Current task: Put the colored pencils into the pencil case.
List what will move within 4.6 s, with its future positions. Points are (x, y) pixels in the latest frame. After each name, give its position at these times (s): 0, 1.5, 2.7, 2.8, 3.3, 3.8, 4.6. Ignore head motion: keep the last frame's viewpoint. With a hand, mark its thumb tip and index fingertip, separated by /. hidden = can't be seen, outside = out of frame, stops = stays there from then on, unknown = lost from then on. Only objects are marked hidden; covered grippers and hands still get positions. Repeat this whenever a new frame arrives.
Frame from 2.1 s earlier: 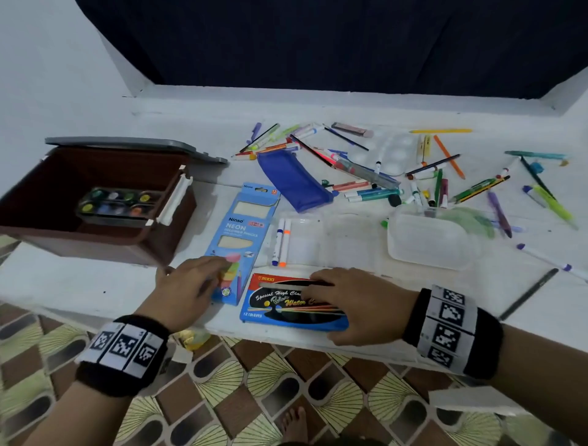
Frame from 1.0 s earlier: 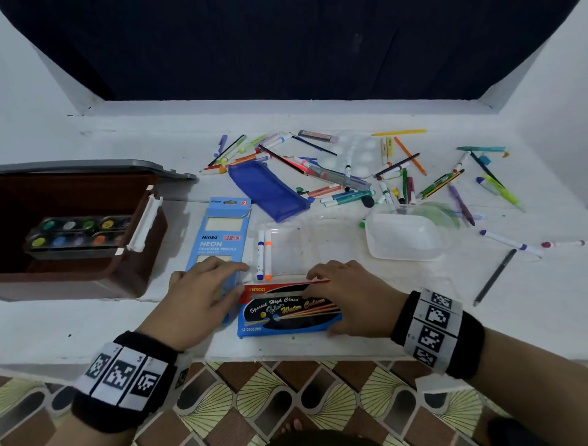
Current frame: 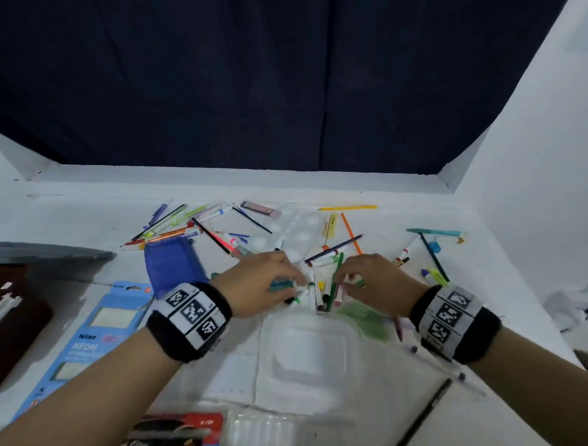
red and blue water colour box: (170, 432) (170, 432) (170, 432) (170, 432) (170, 432) (170, 432) outside
clear ridged plastic tray: (285, 430) (285, 430) (285, 430) (285, 430) (285, 430) (285, 430) (289, 445)
paint tube with black cap: hidden (348, 234) (264, 343) (256, 384) outside outside outside
paint tube with brown cap: (319, 296) (323, 296) (168, 351) (179, 394) outside outside outside
left hand: (297, 293)/(305, 287) (322, 287)/(325, 287) (168, 361)/(181, 347) (180, 403)/(187, 388) outside outside/(234, 436) outside/(214, 404)
right hand: (343, 283)/(334, 284) (358, 236)/(350, 236) (279, 350)/(274, 350) (270, 387)/(266, 390) outside/(240, 445) (253, 432)/(252, 442) outside/(256, 423)

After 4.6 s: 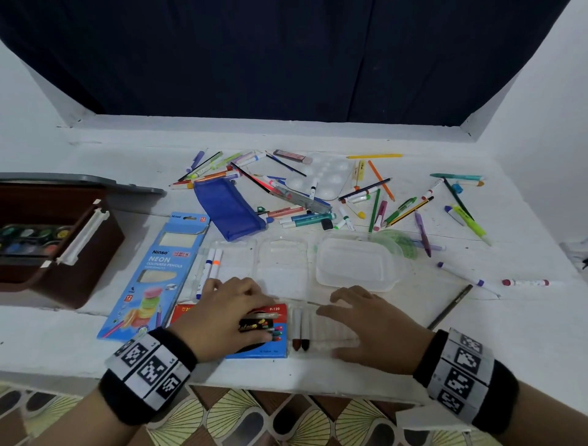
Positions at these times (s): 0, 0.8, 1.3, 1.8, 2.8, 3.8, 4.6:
red and blue water colour box: (234, 331) (241, 338) (241, 338) (218, 337) (209, 336) (200, 317) (200, 317)
clear ridged plastic tray: (340, 329) (370, 359) (352, 373) (339, 336) (321, 326) stops
paint tube with black cap: (306, 329) (344, 318) hidden hidden hidden (355, 315) (355, 315)
paint tube with brown cap: (296, 329) (339, 311) hidden hidden hidden (364, 314) (364, 314)
blue pencil pouch: (229, 209) (229, 209) (229, 209) (229, 209) (229, 209) (223, 201) (209, 201)
clear grey ruler: (301, 200) (301, 200) (301, 200) (301, 200) (301, 200) (301, 200) (293, 191)
left hand: (276, 330)/(280, 297) (275, 347)/(286, 313) (268, 346)/(268, 303) (244, 344)/(244, 302) (243, 355)/(247, 299) (251, 226)/(260, 223) (255, 220)/(247, 215)
right hand: (329, 350)/(314, 310) (379, 343)/(360, 327) (376, 353)/(328, 323) (344, 359)/(342, 309) (312, 356)/(318, 305) (319, 233)/(319, 228) (307, 209)/(307, 210)

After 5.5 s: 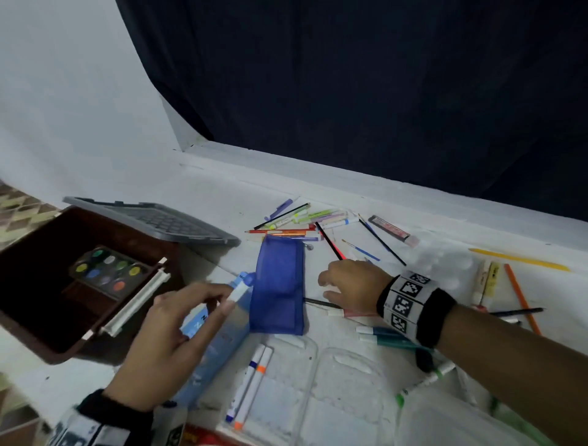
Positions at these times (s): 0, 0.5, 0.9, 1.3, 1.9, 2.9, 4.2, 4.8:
red and blue water colour box: (204, 439) (204, 439) (204, 439) (204, 439) outside outside outside outside
paint tube with blue cap: (239, 291) (202, 328) (270, 445) outside outside outside outside hidden
paint tube with dark green cap: (338, 293) (342, 291) (355, 422) outside outside outside outside outside
left hand: (233, 307)/(239, 305) (197, 348)/(208, 348) (261, 439)/(282, 432) outside outside outside outside outside
right hand: (324, 291)/(320, 283) (328, 292)/(331, 287) (347, 426)/(346, 423) outside outside outside outside outside

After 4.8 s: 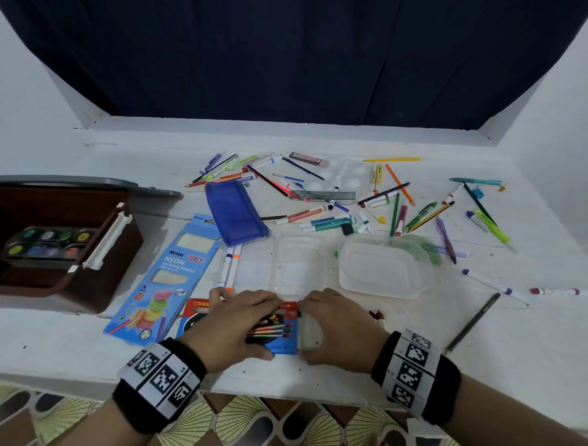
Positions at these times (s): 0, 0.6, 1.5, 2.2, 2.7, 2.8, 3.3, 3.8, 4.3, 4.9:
paint tube with brown cap: (380, 318) (380, 337) stops
paint tube with light green cap: (377, 202) (377, 202) (377, 202) (380, 203) (394, 193) (401, 185) (334, 230) (304, 319) (303, 332) (303, 331)
paint tube with indigo cap: (477, 221) (477, 221) (477, 217) (472, 205) (478, 189) (479, 184) (400, 233) (329, 313) (314, 324) (311, 330)
left hand: (280, 350)/(287, 296) (305, 280)/(289, 282) (426, 205)/(410, 211) (392, 199)/(379, 198) (401, 190)/(393, 190) (412, 183)/(402, 182) (350, 236)/(339, 235) (310, 328)/(316, 309) (306, 317)/(302, 319) (310, 337)/(311, 307)
right hand: (297, 354)/(294, 316) (352, 275)/(361, 276) (489, 221)/(486, 218) (470, 204)/(480, 208) (477, 183)/(490, 191) (475, 181)/(490, 187) (399, 228)/(410, 235) (328, 311)/(329, 309) (310, 317)/(313, 316) (314, 329)/(308, 306)

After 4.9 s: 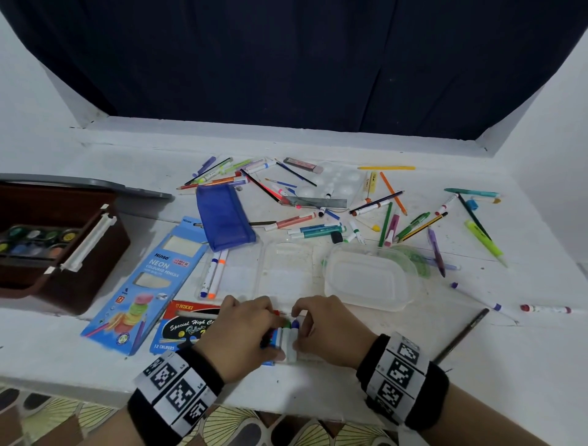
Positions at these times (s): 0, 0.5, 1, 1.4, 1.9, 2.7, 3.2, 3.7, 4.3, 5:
paint tube with orange cap: hidden hidden hidden hidden hidden (367, 198) (364, 144) (318, 259) (303, 340) (302, 342)
paint tube with yellow cap: (369, 223) (369, 223) (369, 223) (369, 223) (369, 223) (381, 216) (405, 167) (356, 263) (315, 335) (312, 338)
left hand: (289, 347)/(293, 316) (290, 350)/(288, 315) (291, 351)/(287, 315) (303, 306)/(300, 297) (364, 198)/(357, 200) (360, 205)/(355, 199) (366, 150)/(371, 138) (328, 263)/(320, 241) (300, 328)/(307, 319) (296, 308)/(296, 309)
right hand: (294, 340)/(290, 316) (290, 342)/(298, 325) (289, 341)/(294, 324) (327, 283)/(336, 283) (393, 222)/(398, 218) (381, 216)/(379, 214) (401, 174)/(408, 170) (359, 258)/(359, 254) (319, 322)/(320, 324) (314, 321)/(308, 312)

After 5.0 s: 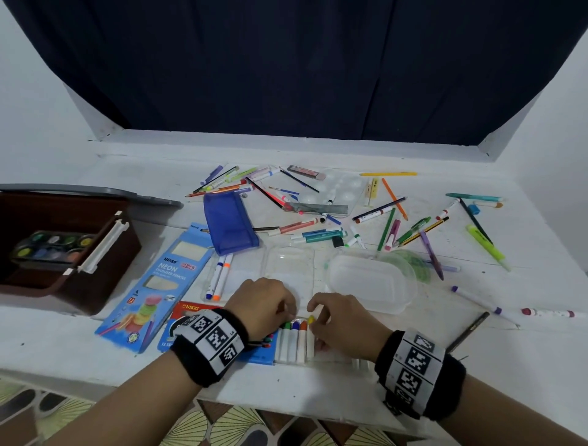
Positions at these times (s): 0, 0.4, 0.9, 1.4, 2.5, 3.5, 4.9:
paint tube with ochre cap: (490, 204) (490, 204) (490, 204) (490, 204) (492, 206) (489, 205) (369, 288)
left hand: (296, 309)/(297, 311) (299, 309)/(295, 310) (300, 308)/(295, 309) (302, 302)/(294, 305) (444, 248)/(435, 249) (421, 252)/(420, 251) (281, 333)/(289, 307)
right hand: (314, 322)/(308, 314) (308, 343)/(307, 322) (305, 346)/(303, 328) (333, 292)/(334, 283) (493, 208)/(488, 204) (490, 207)/(489, 203) (367, 290)/(367, 275)

